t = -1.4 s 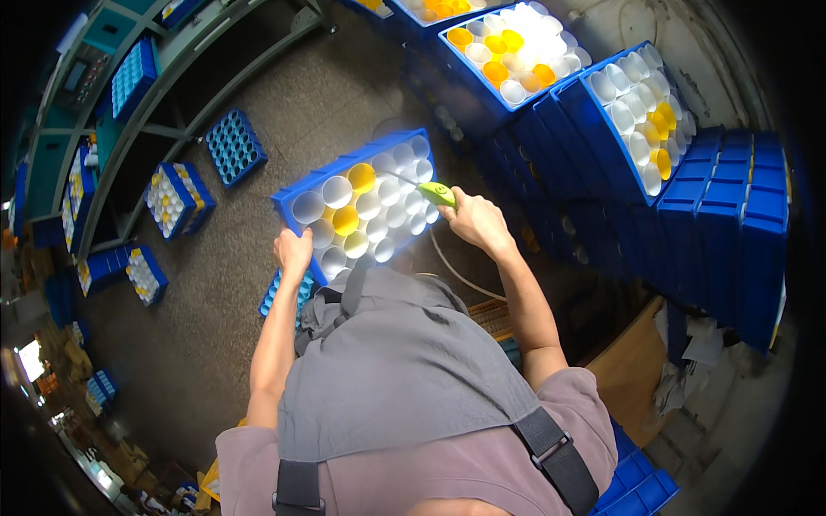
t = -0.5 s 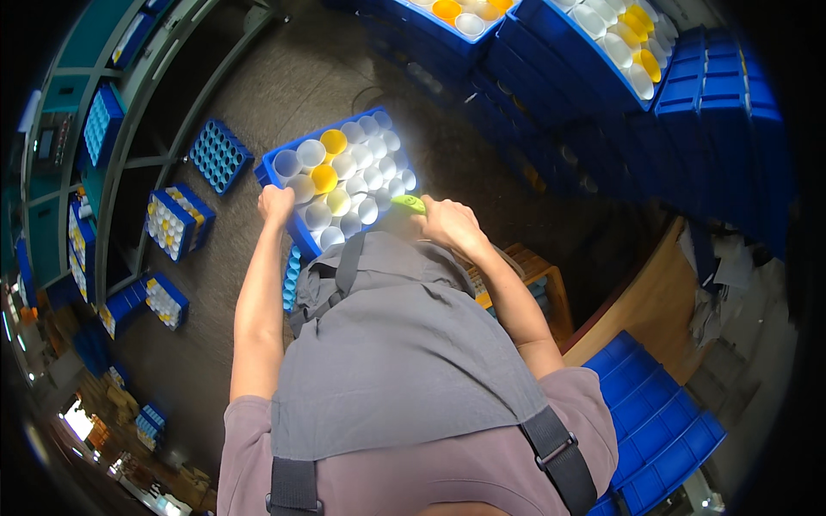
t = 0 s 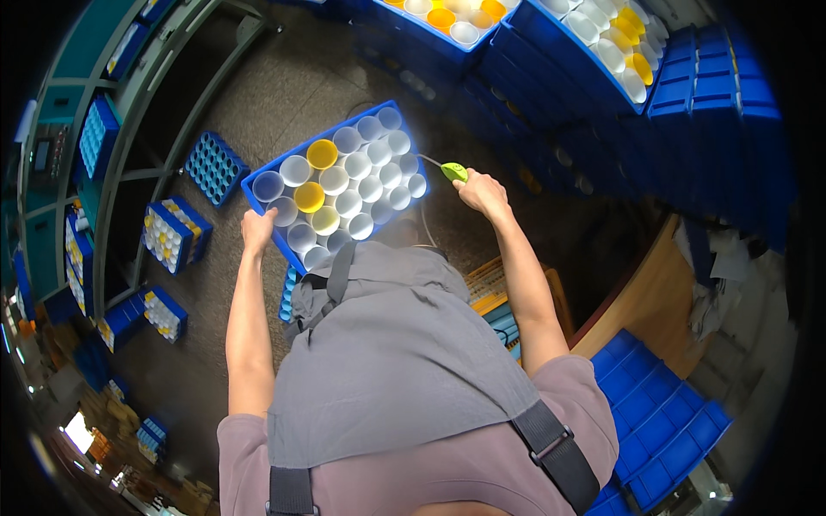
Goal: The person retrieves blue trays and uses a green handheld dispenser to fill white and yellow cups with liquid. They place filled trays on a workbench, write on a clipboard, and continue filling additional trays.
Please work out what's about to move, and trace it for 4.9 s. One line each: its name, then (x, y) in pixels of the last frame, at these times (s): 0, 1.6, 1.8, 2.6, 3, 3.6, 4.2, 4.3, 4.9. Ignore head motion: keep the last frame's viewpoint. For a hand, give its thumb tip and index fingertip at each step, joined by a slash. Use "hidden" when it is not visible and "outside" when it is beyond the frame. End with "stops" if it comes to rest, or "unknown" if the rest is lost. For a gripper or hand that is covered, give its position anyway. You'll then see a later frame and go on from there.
blue tray of white and yellow cups: (338, 187) (312, 192) (309, 193) (312, 192) (311, 192) (251, 218) (146, 261) (131, 247) (85, 203)
green handheld dispenser gun: (453, 172) (361, 233) (358, 239) (317, 218) (402, 174) (454, 90) outside outside hidden
left hand: (275, 208)/(270, 218) (262, 216)/(260, 219) (260, 217)/(258, 220) (271, 222)/(268, 230) (265, 237)/(266, 250) (243, 293)/(243, 291) (173, 297)/(174, 295) (154, 282)/(156, 280) (93, 213)/(100, 216)
right hand: (458, 184)/(469, 181) (383, 240)/(393, 227) (379, 245)/(390, 232) (353, 222)/(365, 208) (437, 177)/(449, 164) (486, 116)/(492, 101) (289, 65)/(291, 55) (262, 110)/(263, 101) (237, 109)/(241, 109)

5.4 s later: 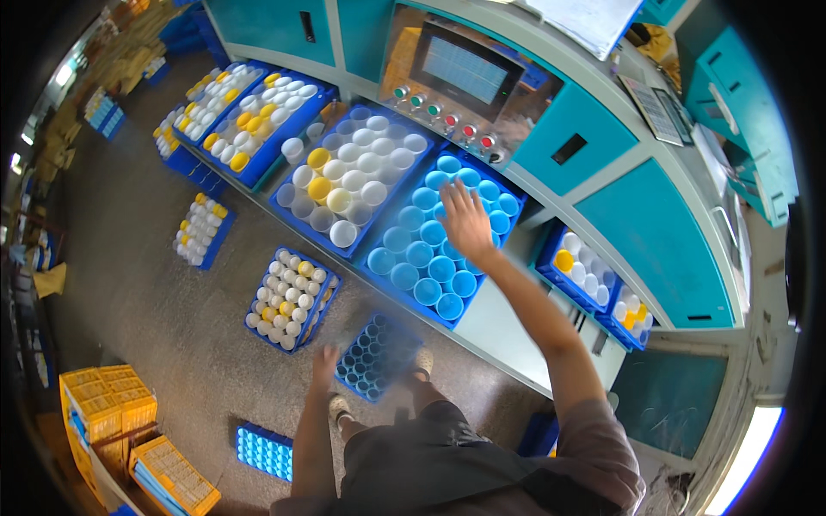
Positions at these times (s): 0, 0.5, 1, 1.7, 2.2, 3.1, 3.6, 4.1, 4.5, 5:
bunch of white and yellow cups: (203, 115) (203, 115) (203, 115) (203, 115) (212, 130) (170, 116) (164, 230) (183, 246) (181, 238) (181, 238)
left hand: (337, 352)/(334, 354) (317, 445)/(323, 446) (222, 459)/(230, 457) (172, 362)/(179, 369) (160, 199)/(162, 190) (172, 126)/(178, 112) (164, 238)/(168, 228) (179, 250)/(185, 239) (174, 241)/(180, 239) (219, 91)/(225, 74)
right hand: (440, 217)/(443, 187) (411, 134)/(417, 121) (305, 347)/(320, 345) (217, 222)/(224, 222) (227, 143)/(238, 121) (183, 143)/(190, 118) (171, 254)/(182, 240) (189, 270)/(198, 253) (178, 250)/(187, 239) (238, 104)/(246, 81)

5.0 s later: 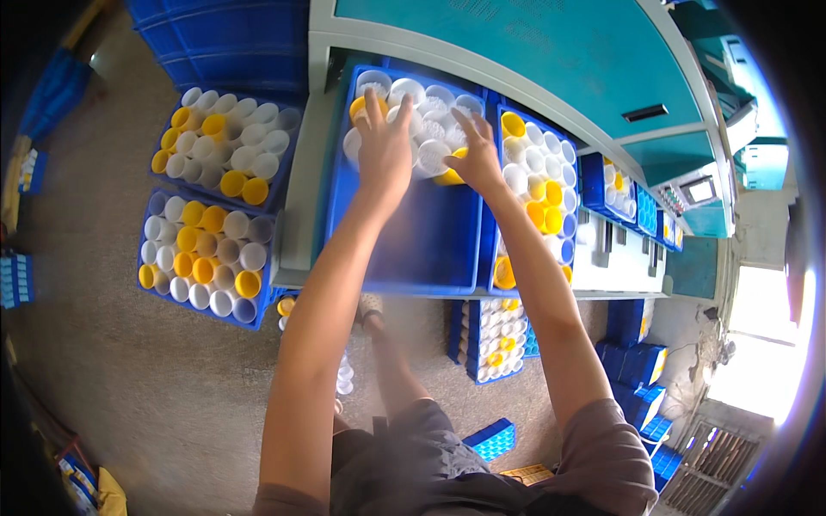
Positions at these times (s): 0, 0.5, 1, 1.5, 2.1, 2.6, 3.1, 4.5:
bunch of white and yellow cups: (416, 129) (425, 153) (388, 392) (313, 325) stops
blue plastic tray: (413, 193) (413, 193) (413, 193) (413, 193) (413, 193) (413, 193) (413, 193) (467, 250)
blue tray of white and yellow cups: (536, 200) (536, 200) (536, 200) (536, 200) (536, 200) (538, 206) (502, 357) (418, 342)
left hand: (394, 137)/(406, 96) (411, 157)/(421, 125) (383, 400)/(379, 379) (291, 329)/(292, 311) (326, 370)/(313, 352) (392, 381)/(385, 364) (443, 400)/(422, 372) (364, 219)/(365, 222)
right hand: (448, 159)/(454, 111) (463, 187)/(469, 136) (415, 410)/(412, 376) (334, 336)/(332, 313) (465, 325)/(466, 318) (573, 278)/(555, 272) (490, 421)/(488, 417) (411, 438)/(406, 435)

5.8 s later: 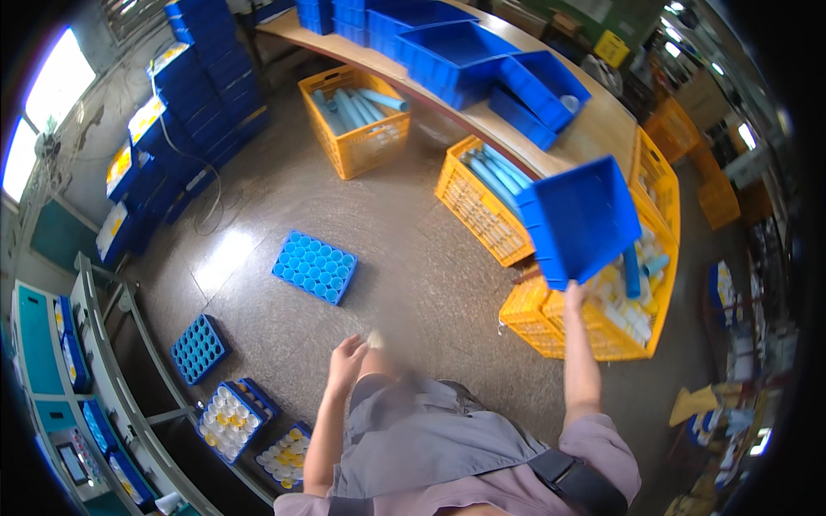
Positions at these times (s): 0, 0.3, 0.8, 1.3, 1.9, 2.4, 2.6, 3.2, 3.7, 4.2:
green handheld dispenser gun: hidden hidden hidden (151, 61) (146, 57) (199, 43) (208, 35) (174, 91) (182, 117) (158, 127)
blue plastic tray: (578, 219) (606, 197) (505, 98) (505, 98) hidden hidden hidden hidden hidden hidden
blue tray of white and yellow cups: hidden hidden (167, 60) (167, 60) (167, 60) (168, 63) (168, 65) (173, 137) (199, 159) (192, 150)
left hand: (365, 345)/(358, 335) (306, 335)/(306, 337) (277, 173)/(274, 178) (239, 215)/(242, 222) (155, 133)/(157, 138) (170, 74)/(175, 79) (175, 80)/(178, 82) (194, 157)/(203, 161) (228, 175)/(241, 176) (231, 162)/(242, 163)
right hand: (571, 280)/(570, 279) (599, 241)/(596, 242) (420, 188)/(420, 192) (202, 72)/(202, 70) (154, 66)/(157, 66) (208, 50)/(211, 57) (216, 42)/(218, 48) (190, 96)/(188, 99) (197, 123)/(195, 121) (168, 136)/(173, 131)

